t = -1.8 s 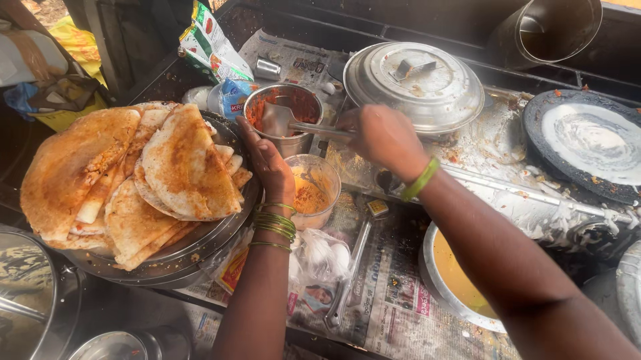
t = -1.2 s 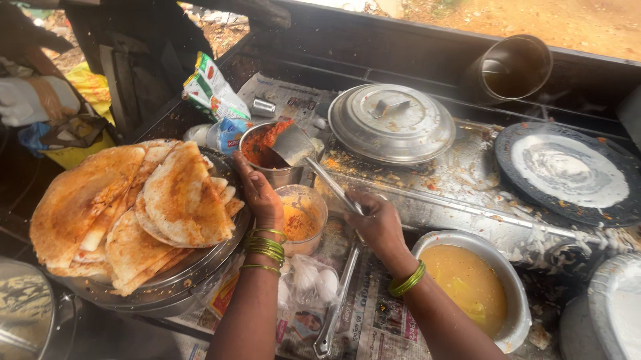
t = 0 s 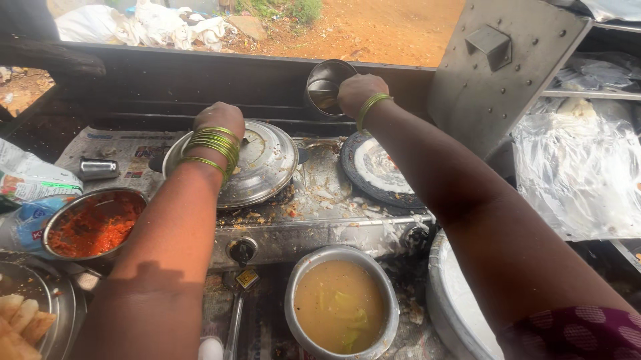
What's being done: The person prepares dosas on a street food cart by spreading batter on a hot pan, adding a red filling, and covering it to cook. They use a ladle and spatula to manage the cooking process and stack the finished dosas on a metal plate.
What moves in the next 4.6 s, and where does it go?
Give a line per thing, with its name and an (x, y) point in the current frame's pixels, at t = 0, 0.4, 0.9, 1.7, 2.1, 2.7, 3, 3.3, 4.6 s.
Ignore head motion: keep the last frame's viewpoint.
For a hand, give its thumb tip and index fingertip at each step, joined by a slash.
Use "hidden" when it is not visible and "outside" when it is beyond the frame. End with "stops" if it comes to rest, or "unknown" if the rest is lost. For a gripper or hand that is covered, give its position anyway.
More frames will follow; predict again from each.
steel spatula: (329, 92) (394, 95) (518, 96) (543, 121) (445, 113) (323, 138) (313, 129) (317, 141) (282, 168)
round steel lid with handle: (232, 162) (233, 161) (228, 163) (403, 152) (405, 165) stops
cooked dosa with orange spice topping: hidden hidden hidden (235, 164) (235, 164) (235, 164) (235, 164) (235, 164) (226, 149)
left hand: (230, 123)/(227, 122) (238, 124)/(236, 124) (232, 135)/(225, 135) (414, 125)/(408, 121) (364, 158)/(356, 149) (122, 185)/(102, 181) (158, 175)/(132, 171) (191, 157)/(159, 151) (148, 148)/(113, 145)
right hand: (350, 98)/(352, 103) (428, 95)/(419, 100) (560, 113)/(543, 108) (593, 173)/(587, 150) (501, 158)/(492, 133) (358, 132)/(350, 133) (358, 138)/(349, 133) (356, 136)/(348, 130) (323, 188)/(305, 174)

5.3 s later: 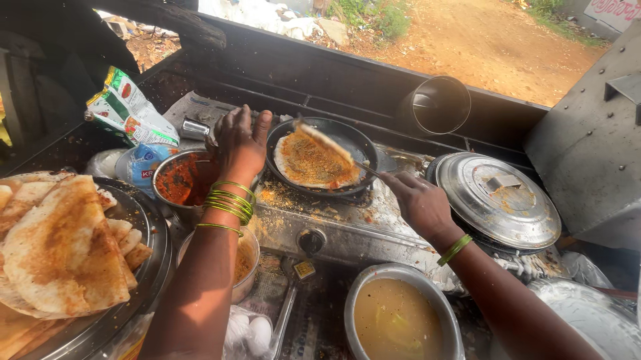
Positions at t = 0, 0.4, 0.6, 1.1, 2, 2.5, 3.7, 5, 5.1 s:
steel spatula: (365, 168) (411, 163) (374, 175) (324, 184) (335, 183) (156, 294) (388, 345) stops
steel batter ladle: hidden hidden hidden hidden hidden hidden hidden outside (637, 341)
cooked dosa with orange spice topping: (316, 157) (309, 163) (304, 164) (283, 136) (283, 142) (58, 243) (34, 254) stops
left hand: (271, 115)/(245, 106) (246, 120)/(225, 110) (265, 126)/(236, 113) (268, 159)/(229, 155) (267, 148)/(256, 159) (12, 233)/outside (257, 188)/(248, 189) (273, 204)/(225, 178) (274, 205)/(226, 178)
right hand: (392, 191)/(380, 175) (459, 181)/(443, 165) (415, 192)/(402, 178) (363, 219)/(357, 196) (358, 214)/(355, 194) (241, 307)/(218, 280) (381, 138)/(376, 137) outside outside

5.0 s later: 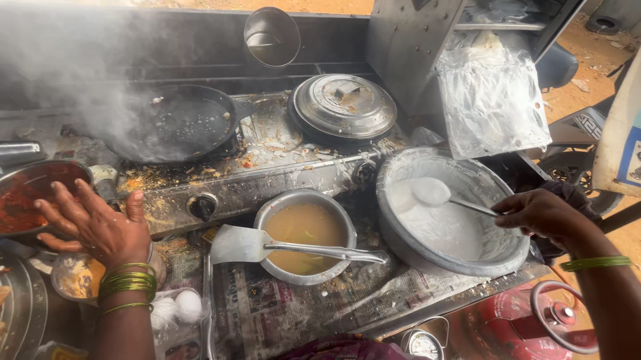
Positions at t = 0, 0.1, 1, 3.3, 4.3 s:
steel spatula: (295, 249) (295, 249) (295, 249) (295, 249) (73, 185)
steel batter ladle: (463, 203) (463, 174) (180, 121) (454, 207) hidden
left hand: (139, 185)/(77, 181) (143, 186)/(81, 182) (149, 194)/(93, 188) (118, 220)/(70, 209) (83, 242)/(8, 233)
right hand: (493, 221)/(488, 209) (503, 191)/(497, 179) (224, 132)/(221, 124) (487, 209)/(483, 203) (111, 160)/(104, 170)

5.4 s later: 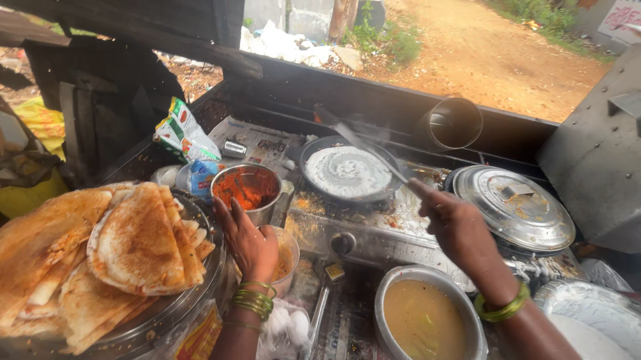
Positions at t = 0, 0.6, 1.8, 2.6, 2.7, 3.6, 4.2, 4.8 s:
steel spatula: (379, 156) (493, 122) (428, 95) (538, 223) (585, 257) (443, 208) (561, 258) (614, 246)
round steel lid with handle: (513, 205) (513, 205) (513, 205) (513, 205) (513, 205) (394, 156) (358, 160) (358, 160)
left hand: (262, 222)/(230, 196) (309, 195)/(289, 177) (299, 196)/(301, 199) (292, 198)/(297, 200) (288, 198)/(296, 198) (313, 204)/(274, 173) (313, 199)/(281, 170) (420, 278)/(404, 242)
right hand: (429, 211)/(412, 182) (514, 128)/(524, 138) (484, 110)/(464, 97) (542, 271)/(546, 245) (574, 305)/(584, 281) (448, 261)/(452, 238) (582, 292)/(579, 273) (625, 276)/(611, 267)

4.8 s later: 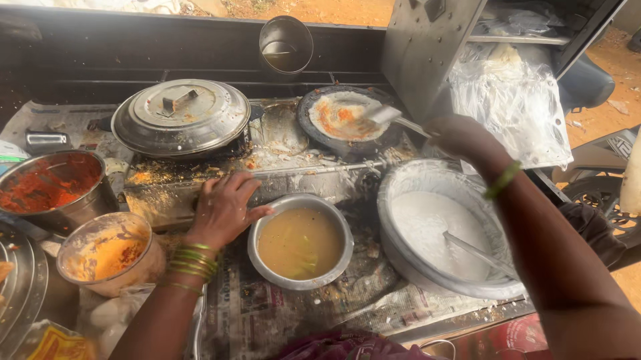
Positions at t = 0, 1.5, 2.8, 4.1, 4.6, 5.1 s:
steel spatula: (409, 124) (377, 123) (387, 105) hidden (281, 250) (281, 250)
left hand: (272, 212)/(256, 186) (331, 210)/(290, 182) (337, 211)/(290, 196) (30, 259)/(21, 224) (50, 249)/(37, 225) (97, 216)/(91, 200)
right hand: (427, 145)/(421, 142) (397, 146)/(387, 134) (416, 133)/(409, 121) (101, 278)/(100, 265) (128, 274)/(125, 269) (314, 72)/(314, 70)

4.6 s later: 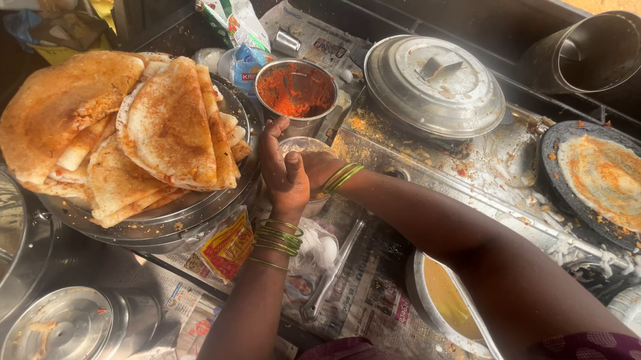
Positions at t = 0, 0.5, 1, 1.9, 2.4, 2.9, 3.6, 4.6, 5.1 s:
steel spatula: (469, 308) (469, 308) (469, 308) (469, 308) (469, 308) (469, 308) (469, 308) (520, 143) (457, 132)
round steel lid with handle: (436, 85) (436, 85) (436, 85) (436, 85) (435, 71) (628, 197) outside stops
left hand: (297, 155)/(285, 119) (352, 154)/(339, 127) (443, 199)/(426, 169) (459, 178)/(434, 152) (404, 146)/(383, 109) (355, 151)/(325, 113) (352, 135)/(327, 109) (377, 149)/(351, 117) (376, 146)/(351, 120)
right hand: (296, 191)/(293, 182) (640, 114)/outside outside outside (455, 69)/(445, 34) (637, 172)/outside (465, 264)/(462, 267) (540, 207)/(541, 173) (499, 184)/(486, 156)

